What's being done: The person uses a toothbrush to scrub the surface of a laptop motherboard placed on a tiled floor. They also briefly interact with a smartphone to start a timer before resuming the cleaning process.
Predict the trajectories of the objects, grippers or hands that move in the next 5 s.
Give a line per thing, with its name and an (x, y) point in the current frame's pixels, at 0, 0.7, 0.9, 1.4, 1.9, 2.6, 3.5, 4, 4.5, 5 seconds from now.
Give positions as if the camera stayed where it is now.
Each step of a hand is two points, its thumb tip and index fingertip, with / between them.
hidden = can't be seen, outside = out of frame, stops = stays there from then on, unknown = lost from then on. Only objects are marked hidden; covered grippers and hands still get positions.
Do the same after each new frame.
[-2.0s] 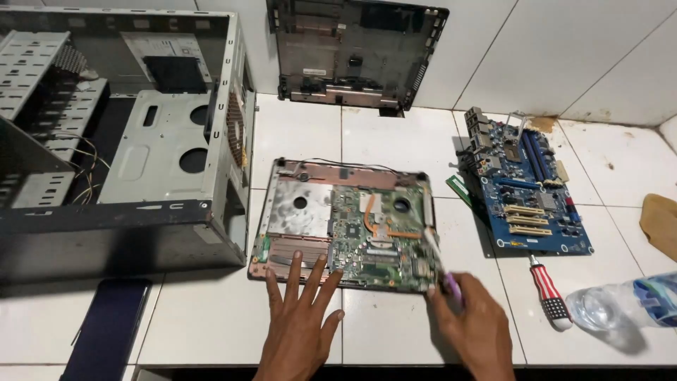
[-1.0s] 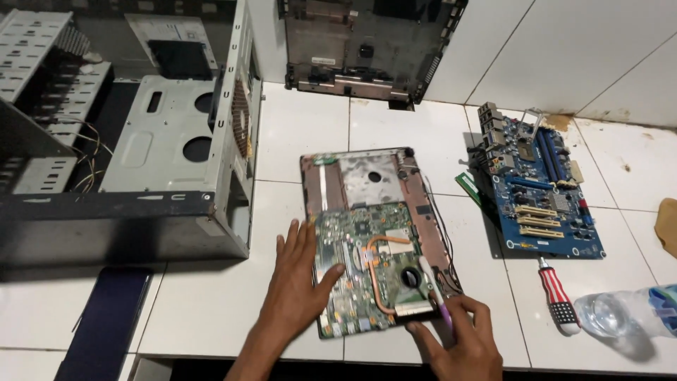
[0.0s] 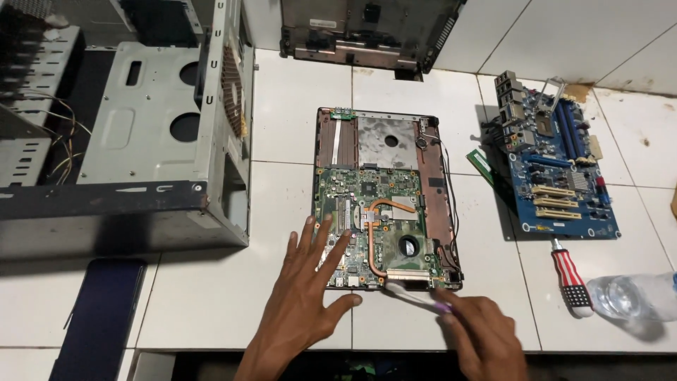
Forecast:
purple and white toothbrush: (427, 303) (450, 301) (418, 295) (429, 297) (447, 298) (438, 303) (432, 299) (372, 277) (361, 292) (341, 274)
left hand: (361, 298)/(348, 233) (361, 291)/(323, 224) (360, 292)/(322, 225) (360, 292)/(322, 224) (361, 292)/(322, 224) (359, 292)/(320, 225) (360, 292)/(316, 222) (360, 292)/(314, 217) (351, 295)/(328, 237) (337, 302)/(310, 239)
right hand: (444, 321)/(439, 289) (469, 313)/(467, 301) (437, 309)/(433, 294) (445, 314)/(443, 297) (466, 314)/(463, 297) (450, 319)/(452, 304) (447, 320)/(443, 306) (395, 327)/(382, 289) (373, 334)/(365, 304) (346, 317)/(344, 288)

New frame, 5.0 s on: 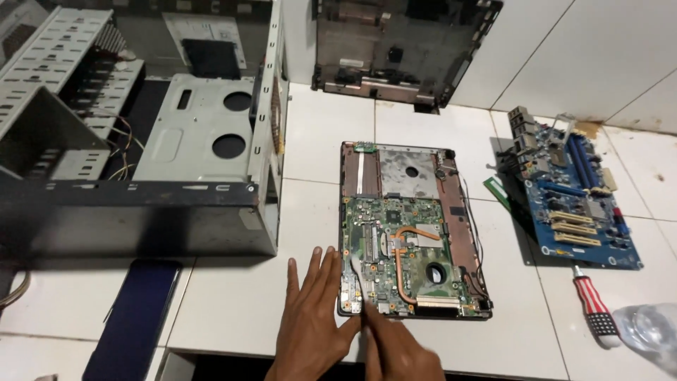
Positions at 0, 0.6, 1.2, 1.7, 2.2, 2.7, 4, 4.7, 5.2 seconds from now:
purple and white toothbrush: (364, 291) (358, 300) (393, 216) (412, 210) (452, 238) (464, 258) (449, 223) (417, 208) (441, 244)
left hand: (361, 317)/(338, 252) (363, 313)/(336, 256) (376, 319)/(341, 254) stops
right hand: (369, 335)/(366, 305) (382, 344)/(367, 303) (426, 224)/(402, 207) (443, 231)/(422, 211) (499, 272)/(472, 239) (475, 289)/(471, 263) (478, 244)/(458, 225) (445, 226)/(424, 208) (470, 266)/(445, 251)

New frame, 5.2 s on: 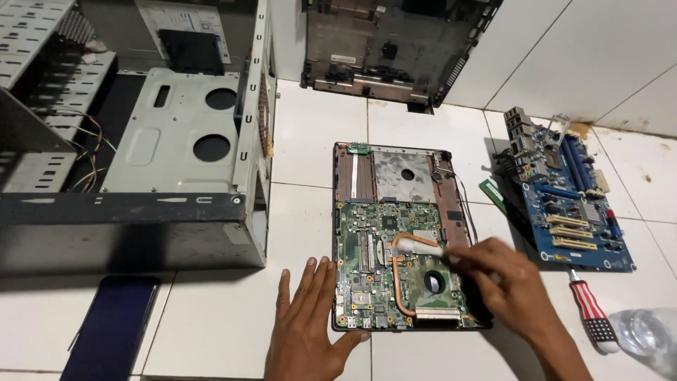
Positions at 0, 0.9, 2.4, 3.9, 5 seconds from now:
purple and white toothbrush: (439, 252) (391, 239) (417, 299) (381, 322) (382, 275)
right hand: (469, 274)/(444, 259) (425, 254)/(400, 245) (463, 346)/(426, 304) (386, 372)/(382, 335) (379, 334)/(383, 288)

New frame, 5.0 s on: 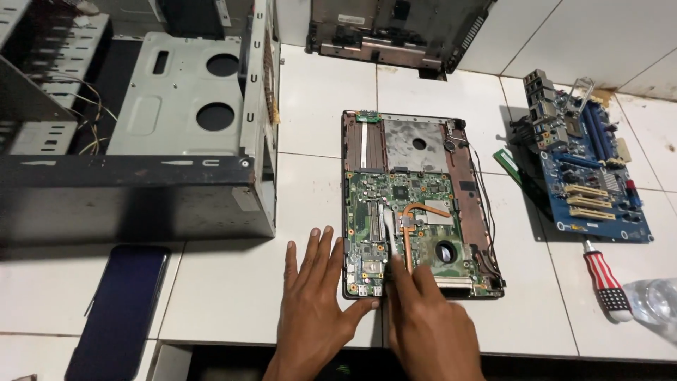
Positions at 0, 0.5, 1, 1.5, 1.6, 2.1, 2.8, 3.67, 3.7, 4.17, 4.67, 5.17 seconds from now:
purple and white toothbrush: (394, 246) (416, 247) (410, 195) (465, 218) (471, 227) (493, 290) (492, 307) (409, 323) (396, 322) (365, 316) (362, 295) (359, 272)
left hand: (378, 297)/(343, 237) (382, 298)/(342, 239) (383, 299)/(342, 239) (381, 299)/(341, 238) (381, 299)/(342, 238) (381, 300)/(343, 239) (381, 299)/(343, 237) (379, 298)/(343, 239) (378, 298)/(342, 239) (380, 298)/(344, 238) (383, 299)/(344, 241) (343, 300)/(347, 284)
right hand: (390, 303)/(394, 258) (455, 292)/(424, 247) (447, 223)/(423, 195) (501, 247)/(482, 220) (509, 258)/(490, 226) (532, 324)/(516, 289) (535, 343)/(516, 317) (447, 345)/(429, 323) (434, 341)/(417, 322) (384, 342)/(373, 321) unknown

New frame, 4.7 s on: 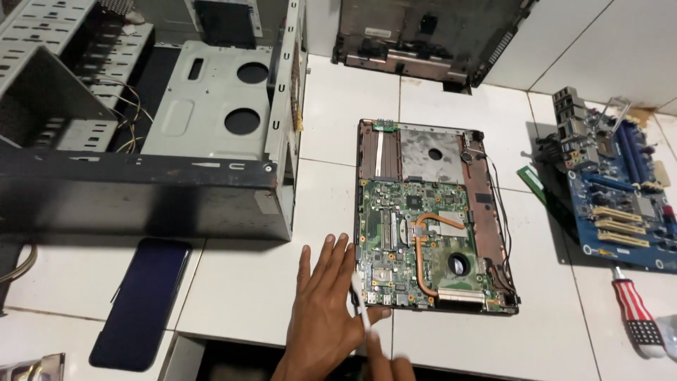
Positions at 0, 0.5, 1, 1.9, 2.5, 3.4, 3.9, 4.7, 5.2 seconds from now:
purple and white toothbrush: (371, 302) (368, 278) (329, 269) (349, 228) (361, 220) (383, 205) (414, 210) (433, 203) (455, 206)
left hand: (391, 308)/(355, 247) (351, 305)/(356, 290) (322, 278)/(327, 286) (350, 240)/(345, 246) (355, 227)/(348, 235) (376, 214)/(370, 212) (402, 209)/(400, 207) (427, 213)/(424, 210) (441, 215)/(440, 212)

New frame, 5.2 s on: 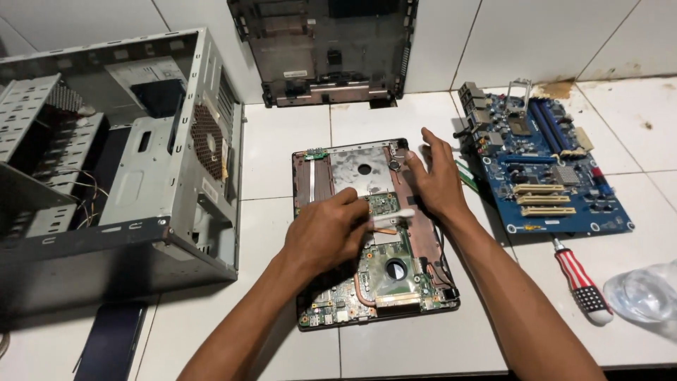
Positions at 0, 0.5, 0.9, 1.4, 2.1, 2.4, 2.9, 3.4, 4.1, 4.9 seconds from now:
purple and white toothbrush: (376, 219) (371, 218) (329, 253) (301, 301) (287, 312) (283, 313) (282, 302) (287, 296) (303, 306) (283, 274)
left hand: (364, 229)/(364, 227) (363, 225)/(364, 222) (317, 259)/(314, 259) (299, 301)/(290, 304) (279, 320)/(276, 320) (283, 326)/(279, 325) (283, 321)/(279, 322) (285, 312)/(281, 314) (293, 311)/(289, 314) (278, 287)/(274, 292)

